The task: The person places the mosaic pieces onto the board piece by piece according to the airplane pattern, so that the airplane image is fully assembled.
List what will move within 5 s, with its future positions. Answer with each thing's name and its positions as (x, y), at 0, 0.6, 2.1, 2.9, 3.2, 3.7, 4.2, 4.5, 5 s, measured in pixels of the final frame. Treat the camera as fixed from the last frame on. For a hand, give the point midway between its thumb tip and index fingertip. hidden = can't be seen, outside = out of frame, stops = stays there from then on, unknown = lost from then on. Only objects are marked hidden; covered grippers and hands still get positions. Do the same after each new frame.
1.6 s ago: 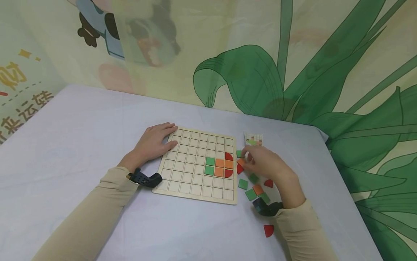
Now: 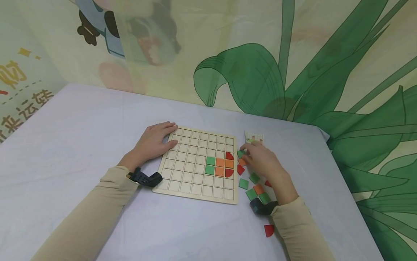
green square tile: (254, 178) (254, 178) (254, 178) (253, 176) (252, 173) (223, 153) (203, 159) stops
right hand: (240, 155) (241, 156) (258, 172) (253, 180) (251, 177) (224, 153) (203, 157) stops

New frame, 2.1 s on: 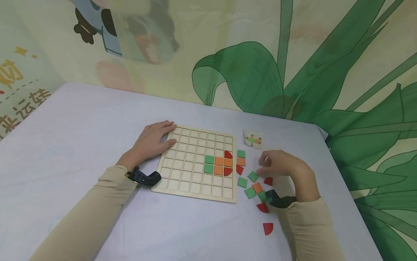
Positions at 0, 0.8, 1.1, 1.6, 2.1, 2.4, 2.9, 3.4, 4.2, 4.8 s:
green square tile: (253, 176) (252, 175) (250, 172) (222, 152) (202, 158) stops
right hand: (257, 171) (252, 179) (250, 175) (222, 152) (202, 156) (201, 155) (200, 157) (200, 158) (214, 155) (238, 154)

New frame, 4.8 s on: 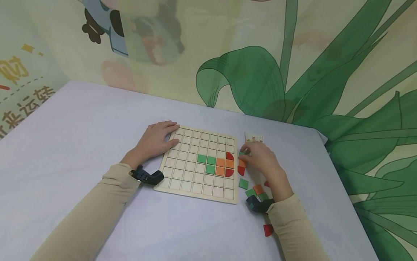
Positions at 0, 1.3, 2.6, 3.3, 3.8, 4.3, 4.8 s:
green square tile: (243, 154) (201, 158) (193, 157) stops
green square tile: (251, 194) (251, 194) (251, 194) (251, 193) (251, 193) (215, 167) (201, 167)
right hand: (240, 155) (201, 156) (235, 179) (250, 197) (247, 199) (215, 170) (199, 166)

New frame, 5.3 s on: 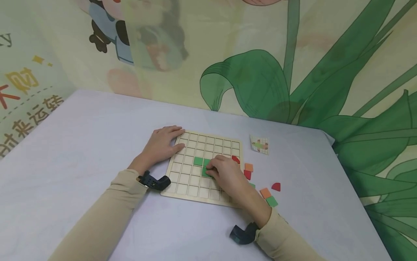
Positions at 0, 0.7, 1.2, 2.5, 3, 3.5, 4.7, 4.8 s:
green square tile: (252, 186) (251, 185) (249, 185) (198, 167) (196, 170) stops
right hand: (205, 173) (235, 188) (248, 189) (198, 167) (196, 168) (195, 174) (271, 203) (272, 203)

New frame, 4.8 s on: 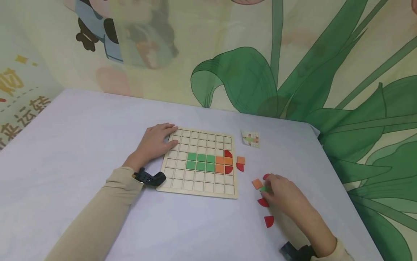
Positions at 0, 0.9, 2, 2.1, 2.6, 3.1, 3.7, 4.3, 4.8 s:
green square tile: (264, 188) (184, 162) (180, 164) stops
red quarter-circle tile: (240, 167) (240, 167) (240, 167) (240, 167) (239, 166) (239, 165) (238, 164) (229, 152) (187, 151)
right hand: (263, 193) (183, 161) (187, 176) (191, 176) (238, 166) (236, 166) (238, 170) (225, 156) (184, 150)

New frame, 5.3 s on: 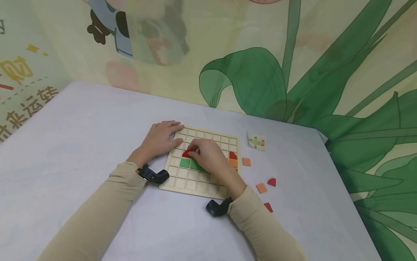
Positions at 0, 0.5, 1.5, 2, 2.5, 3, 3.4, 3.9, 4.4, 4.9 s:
red quarter-circle tile: (268, 207) (268, 207) (264, 203) (185, 157) (175, 158) stops
orange square tile: (261, 188) (261, 188) (261, 188) (261, 188) (261, 188) (261, 188) (261, 188) (261, 188) (261, 186) (235, 154)
right hand: (186, 153) (189, 159) (260, 206) (186, 161) (174, 157) (175, 164) (211, 178) (268, 180) (257, 188) (234, 154)

